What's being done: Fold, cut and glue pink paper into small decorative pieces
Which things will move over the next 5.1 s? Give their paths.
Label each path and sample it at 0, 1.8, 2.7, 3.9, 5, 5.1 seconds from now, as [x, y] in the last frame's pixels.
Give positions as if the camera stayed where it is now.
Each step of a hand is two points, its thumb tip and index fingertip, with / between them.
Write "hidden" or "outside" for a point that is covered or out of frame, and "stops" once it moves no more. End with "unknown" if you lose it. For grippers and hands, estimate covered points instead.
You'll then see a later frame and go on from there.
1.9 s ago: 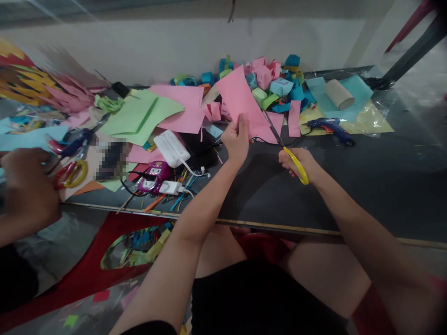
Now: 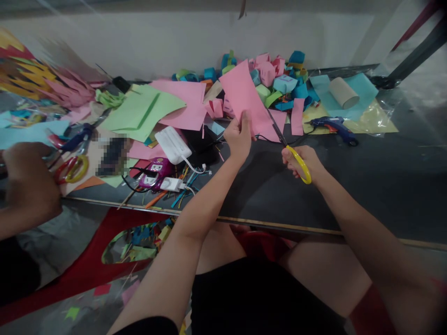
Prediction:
scissors with yellow and red handles: [290, 151] [299, 146] [361, 165] stops
pink paper sheet: [246, 99] [253, 106] [283, 130] [281, 150] stops
left hand: [244, 108]/[249, 129] [253, 113]/[253, 131] [281, 132]/[272, 150] [277, 140]/[275, 134] [284, 140]/[279, 141] [283, 139]/[279, 141]
right hand: [271, 149]/[286, 163] [280, 143]/[295, 159] [313, 144]/[312, 148] [289, 141]/[285, 143] [286, 139]/[283, 144] [286, 139]/[284, 145]

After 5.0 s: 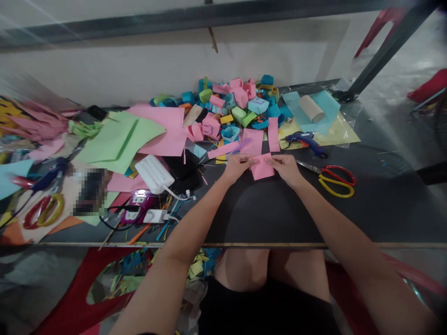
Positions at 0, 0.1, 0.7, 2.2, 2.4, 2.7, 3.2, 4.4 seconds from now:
left hand: [261, 161]/[258, 160] [261, 159]/[258, 159] [260, 157]/[256, 160] [255, 154]/[251, 155] [261, 157]/[251, 170] [263, 164]/[251, 173] [264, 171]/[258, 176] [262, 162]/[253, 172]
right hand: [263, 159]/[262, 162] [262, 159]/[263, 163] [264, 157]/[263, 160] [261, 167]/[265, 168] [264, 161]/[266, 163] [265, 162]/[267, 166] [269, 160]/[272, 168] [263, 164]/[272, 174]

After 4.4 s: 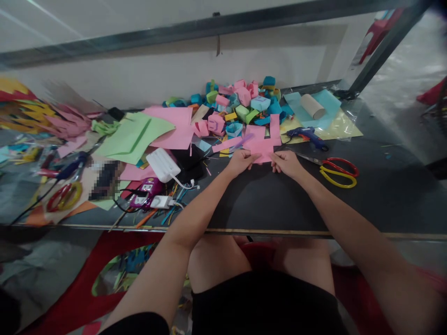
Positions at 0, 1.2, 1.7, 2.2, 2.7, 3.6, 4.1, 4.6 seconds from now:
left hand: [264, 153]/[255, 165] [257, 155]/[263, 153] [260, 158]/[264, 157] [263, 161]/[265, 161] [263, 160]/[265, 160] [254, 148]/[255, 150] [263, 155]/[258, 141] [264, 157]/[264, 156]
right hand: [264, 154]/[274, 166] [270, 150]/[271, 162] [271, 160]/[269, 159] [271, 161]/[270, 161] [274, 160]/[275, 160] [281, 153]/[283, 145] [273, 151]/[269, 153] [272, 159]/[272, 157]

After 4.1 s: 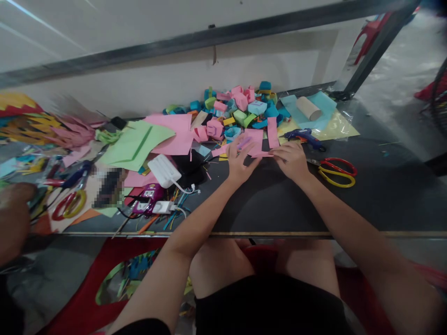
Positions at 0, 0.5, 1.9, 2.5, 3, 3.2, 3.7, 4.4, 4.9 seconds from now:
pink paper sheet: [263, 154] [265, 159] [260, 160] [261, 159] [252, 153] [256, 151] [263, 151] [261, 155] [264, 151]
left hand: [261, 158]/[256, 145] [262, 160]/[262, 159] [264, 163]/[265, 163] [260, 158]/[259, 157] [248, 150]/[247, 148] [258, 158]/[258, 157] [267, 167]/[258, 143] [265, 163]/[254, 141] [254, 155]/[255, 151]
right hand: [271, 153]/[267, 156] [270, 161]/[270, 159] [270, 166]/[273, 163] [274, 164]/[279, 159] [278, 154]/[284, 151] [269, 152]/[270, 161] [268, 151]/[271, 156] [262, 161]/[270, 162] [275, 150]/[282, 155]

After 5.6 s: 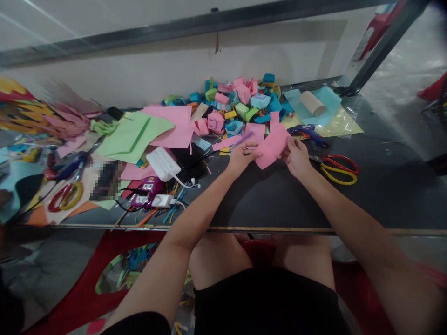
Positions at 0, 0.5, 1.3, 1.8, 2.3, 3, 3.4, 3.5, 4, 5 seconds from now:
pink paper sheet: [272, 147] [268, 151] [265, 164] [267, 162] [268, 160] [266, 160] [268, 160] [271, 158] [268, 160] [273, 167]
left hand: [263, 153]/[256, 146] [260, 151]/[257, 145] [261, 172]/[263, 162] [259, 162]/[259, 166] [257, 158]/[256, 159] [256, 157]/[258, 157] [272, 174]/[259, 155] [275, 178]/[258, 155] [276, 180]/[254, 156] [266, 167]/[266, 159]
right hand: [287, 134]/[286, 141] [280, 139]/[284, 139] [266, 168]/[264, 163] [271, 161]/[272, 164] [274, 156]/[276, 159] [274, 155]/[272, 153] [269, 160]/[263, 156] [264, 167]/[256, 159] [276, 178]/[267, 163] [283, 174]/[279, 157]

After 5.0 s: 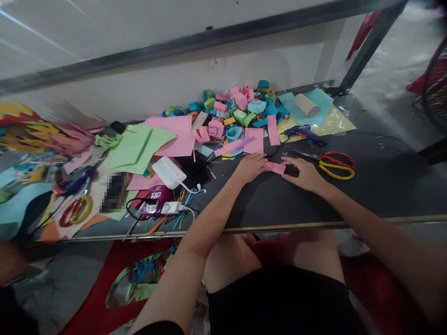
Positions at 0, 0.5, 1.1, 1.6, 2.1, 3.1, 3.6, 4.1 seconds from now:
pink paper sheet: [274, 167] [262, 158] [266, 167] [265, 167] [264, 167] [262, 176] [263, 168] [266, 163]
left hand: [268, 168]/[267, 161] [259, 149]/[260, 153] [258, 147]/[257, 153] [257, 147]/[256, 153] [258, 147]/[256, 154] [268, 158]/[257, 165] [270, 159]/[260, 168] [272, 153]/[270, 167]
right hand: [284, 174]/[279, 158] [266, 150]/[268, 150] [259, 152]/[262, 156] [258, 152]/[261, 156] [258, 153]/[263, 158] [257, 153]/[262, 159] [265, 144]/[267, 153] [271, 139]/[269, 148]

